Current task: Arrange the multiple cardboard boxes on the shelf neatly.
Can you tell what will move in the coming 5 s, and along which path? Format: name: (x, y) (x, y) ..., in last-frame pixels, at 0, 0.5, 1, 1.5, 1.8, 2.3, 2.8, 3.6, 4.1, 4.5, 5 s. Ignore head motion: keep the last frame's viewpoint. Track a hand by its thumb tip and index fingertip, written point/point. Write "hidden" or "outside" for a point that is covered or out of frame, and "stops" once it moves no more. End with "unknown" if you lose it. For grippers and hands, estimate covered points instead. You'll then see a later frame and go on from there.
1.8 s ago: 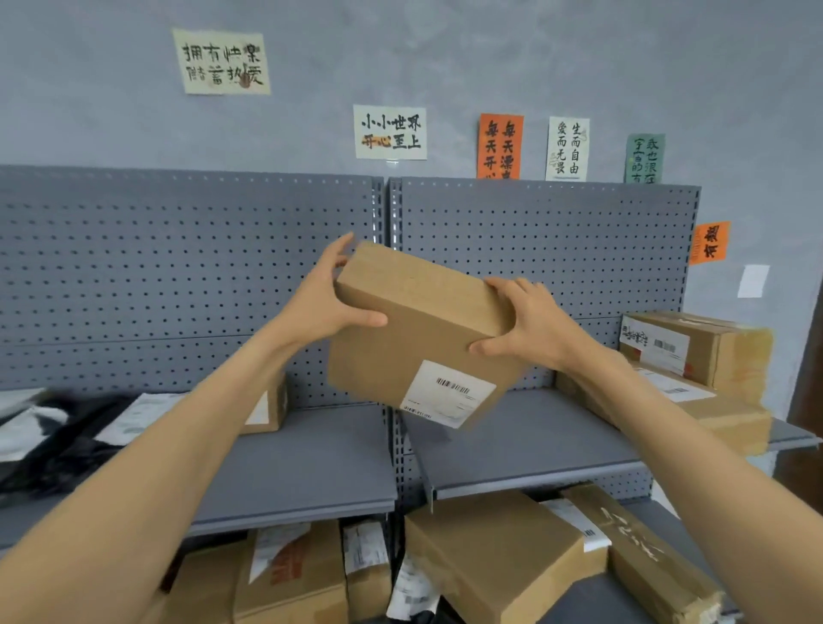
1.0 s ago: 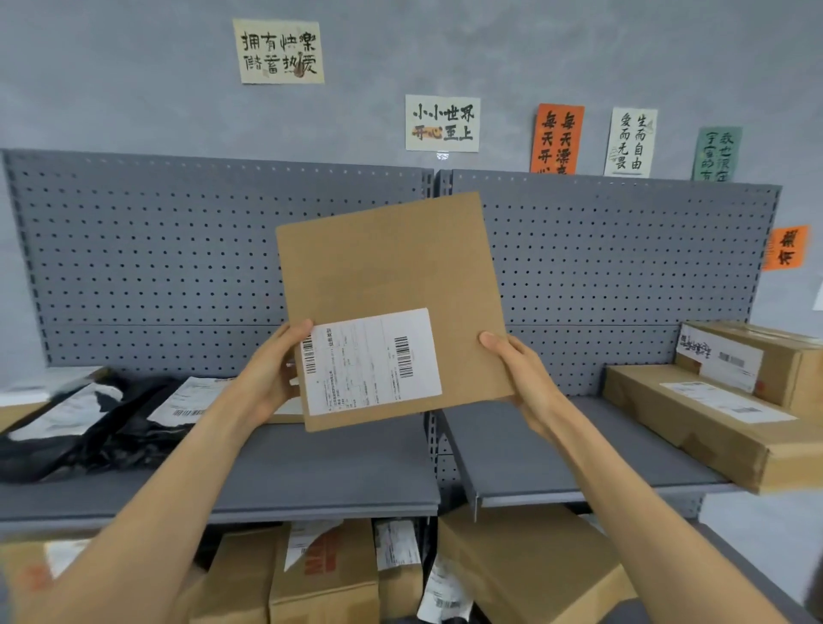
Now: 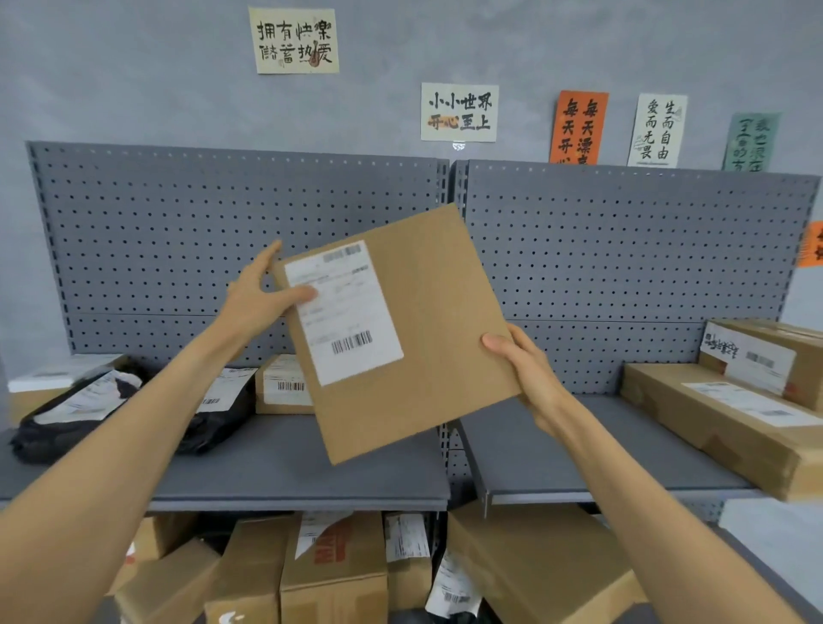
flat square cardboard box with corner label: (396, 332) (399, 339) (412, 399) (395, 410) stops
long cardboard box with white label: (733, 425) (733, 425) (733, 425) (733, 425) (733, 425) (733, 425) (733, 425) (723, 431) (689, 418) (635, 379) (543, 381)
left hand: (314, 287)/(287, 245) (328, 347)/(313, 326) (345, 379)/(339, 386) (328, 386)/(325, 398) (327, 387)/(320, 394) (439, 367)/(439, 353) (597, 393)/(592, 366) (741, 396)/(684, 410) (702, 404)/(678, 401) (647, 390)/(604, 356) (550, 368)/(532, 356)
right hand: (481, 337)/(480, 326) (470, 358)/(471, 367) (474, 385)/(469, 397) (451, 395)/(448, 405) (451, 393)/(459, 400) (534, 394)/(537, 354) (707, 414)/(701, 371) (795, 417)/(817, 423) (778, 415)/(790, 421) (730, 398)/(730, 394) (628, 376)/(617, 380)

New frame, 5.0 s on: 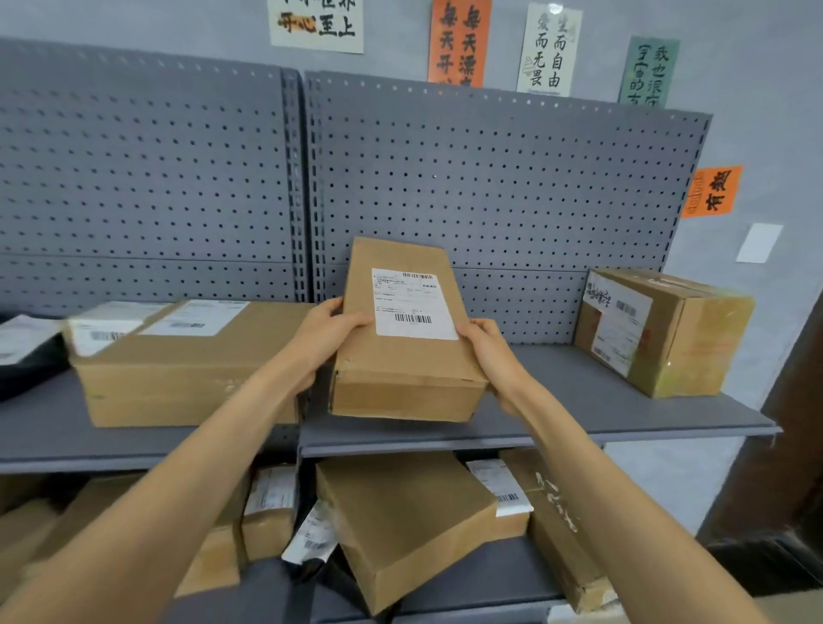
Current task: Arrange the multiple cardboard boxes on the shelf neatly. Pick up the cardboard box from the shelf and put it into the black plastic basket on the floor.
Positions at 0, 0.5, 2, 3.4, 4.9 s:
long cardboard box with white label: (408, 329) (374, 350) (367, 379) stops
red-printed cardboard box with handwritten note: (661, 331) (661, 331) (655, 332) (541, 319) (531, 292)
left hand: (372, 313)/(365, 300) (339, 328)/(324, 343) (663, 337)/(622, 304) (603, 261)/(559, 260) (503, 302)/(484, 239)
right hand: (461, 321)/(457, 326) (421, 328)/(424, 338) (722, 305)/(754, 306) (596, 306)/(609, 322) (660, 256)/(610, 304)

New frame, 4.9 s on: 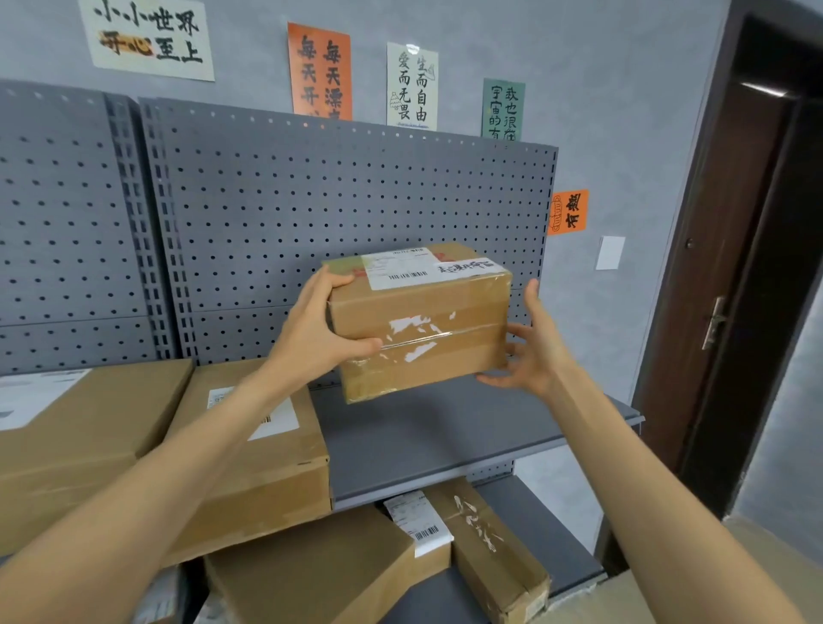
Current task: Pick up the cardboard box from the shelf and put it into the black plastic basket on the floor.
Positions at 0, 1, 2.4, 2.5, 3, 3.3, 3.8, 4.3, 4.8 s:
red-printed cardboard box with handwritten note: (418, 322) (390, 320) outside outside hidden hidden hidden hidden hidden
left hand: (383, 341)/(357, 277) (301, 300)/(334, 301) (555, 506)/(582, 477) (646, 613)/(680, 568) unknown
right hand: (522, 280)/(490, 326) (484, 306)/(452, 325) outside outside unknown

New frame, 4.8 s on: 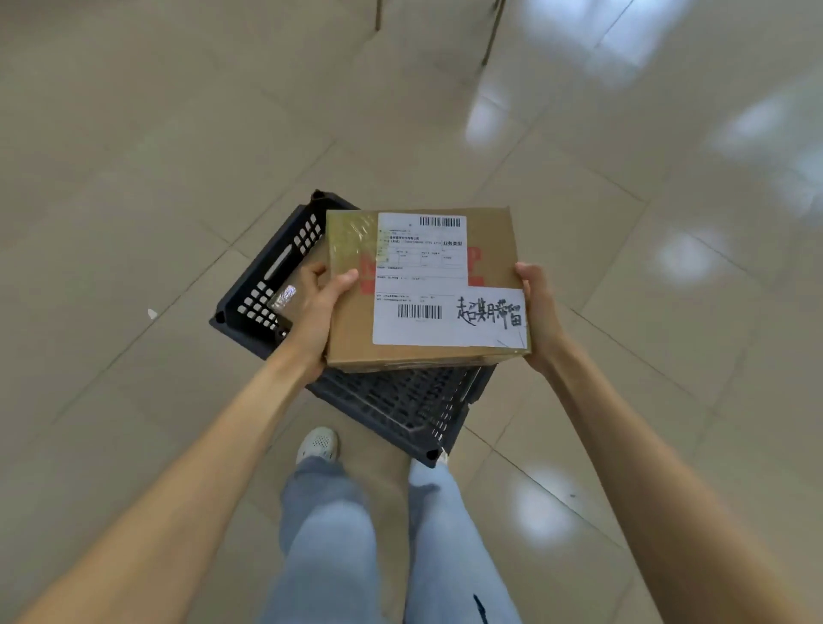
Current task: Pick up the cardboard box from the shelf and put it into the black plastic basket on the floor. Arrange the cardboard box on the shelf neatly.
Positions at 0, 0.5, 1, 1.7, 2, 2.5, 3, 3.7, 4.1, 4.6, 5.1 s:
red-printed cardboard box with handwritten note: (426, 287) (431, 338) (432, 353) (427, 350) (422, 348) (422, 346) (421, 346) (422, 340) hidden hidden hidden
left hand: (359, 271)/(341, 272) (389, 344)/(369, 356) (402, 381)/(376, 380) (412, 375)/(392, 373) (407, 371)/(385, 373) (406, 365)/(388, 371) (397, 356)/(379, 373) (337, 279)/(332, 285) outside unknown
right hand: (515, 265)/(473, 284) (468, 287)/(453, 317) (450, 298)/(443, 309) (432, 302)/(426, 316) (431, 303)/(428, 320) (431, 302)/(423, 309) (422, 302)/(426, 289) (373, 216)/(374, 195) outside unknown

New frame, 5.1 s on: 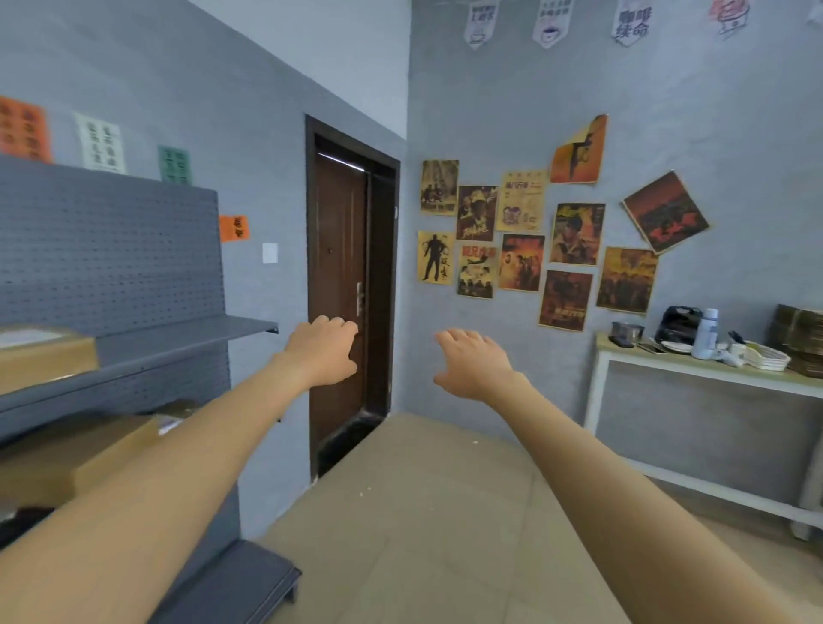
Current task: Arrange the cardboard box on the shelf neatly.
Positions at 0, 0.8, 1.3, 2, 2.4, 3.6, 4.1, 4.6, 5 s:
left hand: (351, 357)/(352, 329) outside outside unknown
right hand: (434, 370)/(437, 331) (100, 359)/(92, 330) outside outside outside outside outside outside outside

